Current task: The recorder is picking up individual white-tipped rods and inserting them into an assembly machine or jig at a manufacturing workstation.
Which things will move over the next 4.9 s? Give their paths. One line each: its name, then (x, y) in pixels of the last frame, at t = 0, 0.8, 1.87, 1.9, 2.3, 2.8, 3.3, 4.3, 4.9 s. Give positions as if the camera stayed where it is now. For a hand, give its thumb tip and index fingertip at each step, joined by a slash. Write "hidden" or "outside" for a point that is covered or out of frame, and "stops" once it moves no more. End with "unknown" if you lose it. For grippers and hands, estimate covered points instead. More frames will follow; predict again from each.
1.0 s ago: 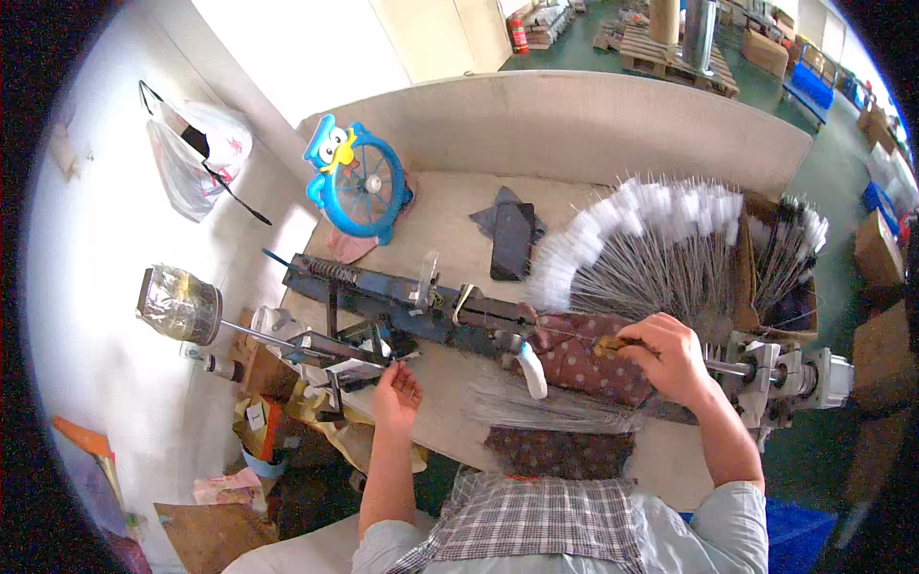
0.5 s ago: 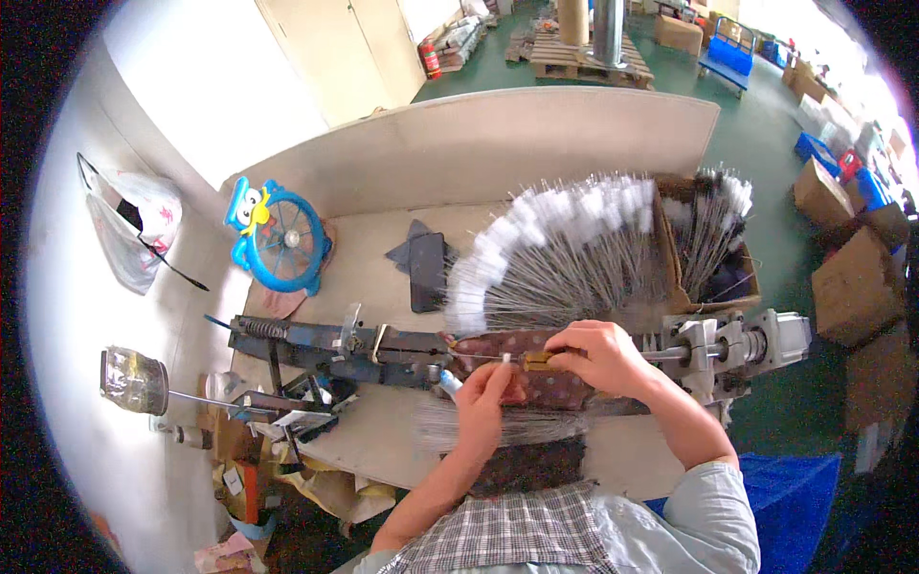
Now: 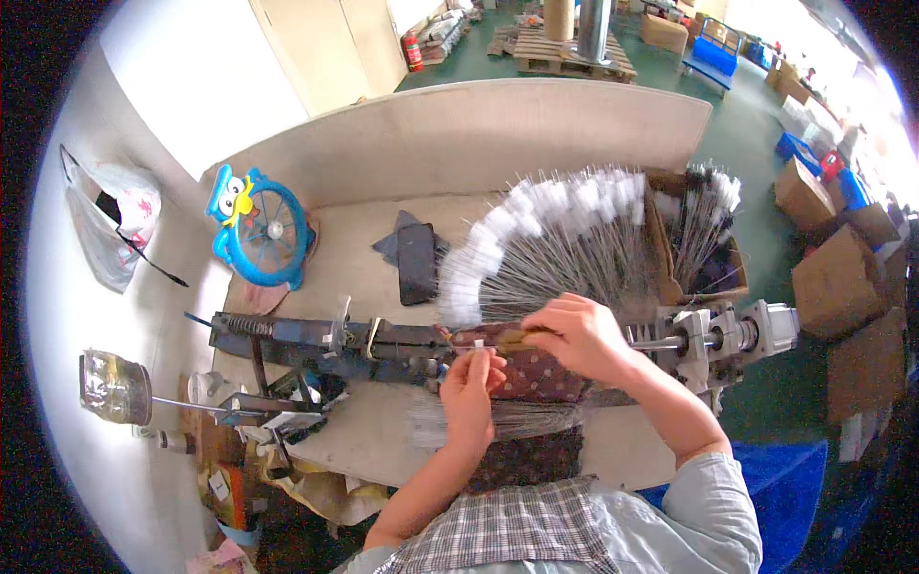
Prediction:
small yellow bristle clip tool: (515, 342) (466, 353) (472, 346) (471, 345) (471, 348) (473, 348) (473, 346) (474, 346) (481, 359)
wire brush with white bristles: (478, 346) (459, 350) hidden hidden hidden (467, 347) (469, 345) (470, 344) (481, 348)
left hand: (483, 353)/(492, 355) (438, 356)/(459, 350) (453, 357)/(469, 349) (451, 358)/(469, 349) (447, 357)/(467, 346) (464, 358)/(468, 357) (468, 356)/(473, 355) (451, 355)/(468, 347) (431, 362)/(473, 349)
right hand: (532, 342)/(535, 327) (472, 365)/(474, 341) (483, 365)/(477, 346) (482, 365)/(477, 345) (477, 366)/(470, 344) (487, 363)/(477, 343) (497, 364)/(490, 344) (498, 364)/(488, 344) (527, 372)/(521, 357)

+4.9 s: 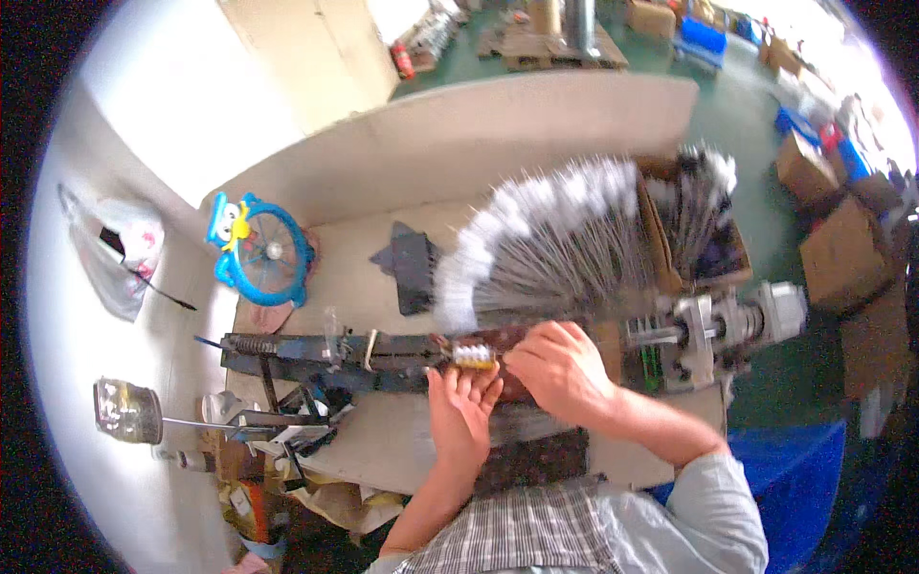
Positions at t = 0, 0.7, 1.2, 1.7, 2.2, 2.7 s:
wire brush with white bristles: (477, 353) (521, 351) (521, 351) (521, 351) (523, 360) hidden
white clamp lever handle: hidden (474, 394) (474, 394) (388, 396) (444, 399) hidden
black bristle feeder lever: (293, 465) (270, 456) (294, 466) stops
left hand: (426, 370)/(470, 354) (265, 466)/(277, 461) (381, 431)/(388, 423) (382, 392)/(411, 404) (608, 342)/(609, 330) (588, 293)/(589, 285)
right hand: (521, 376)/(514, 361) (558, 413)/(558, 403) (563, 412)/(569, 407) (568, 410)/(570, 402) (573, 409)/(576, 405) (610, 426)/(604, 419)

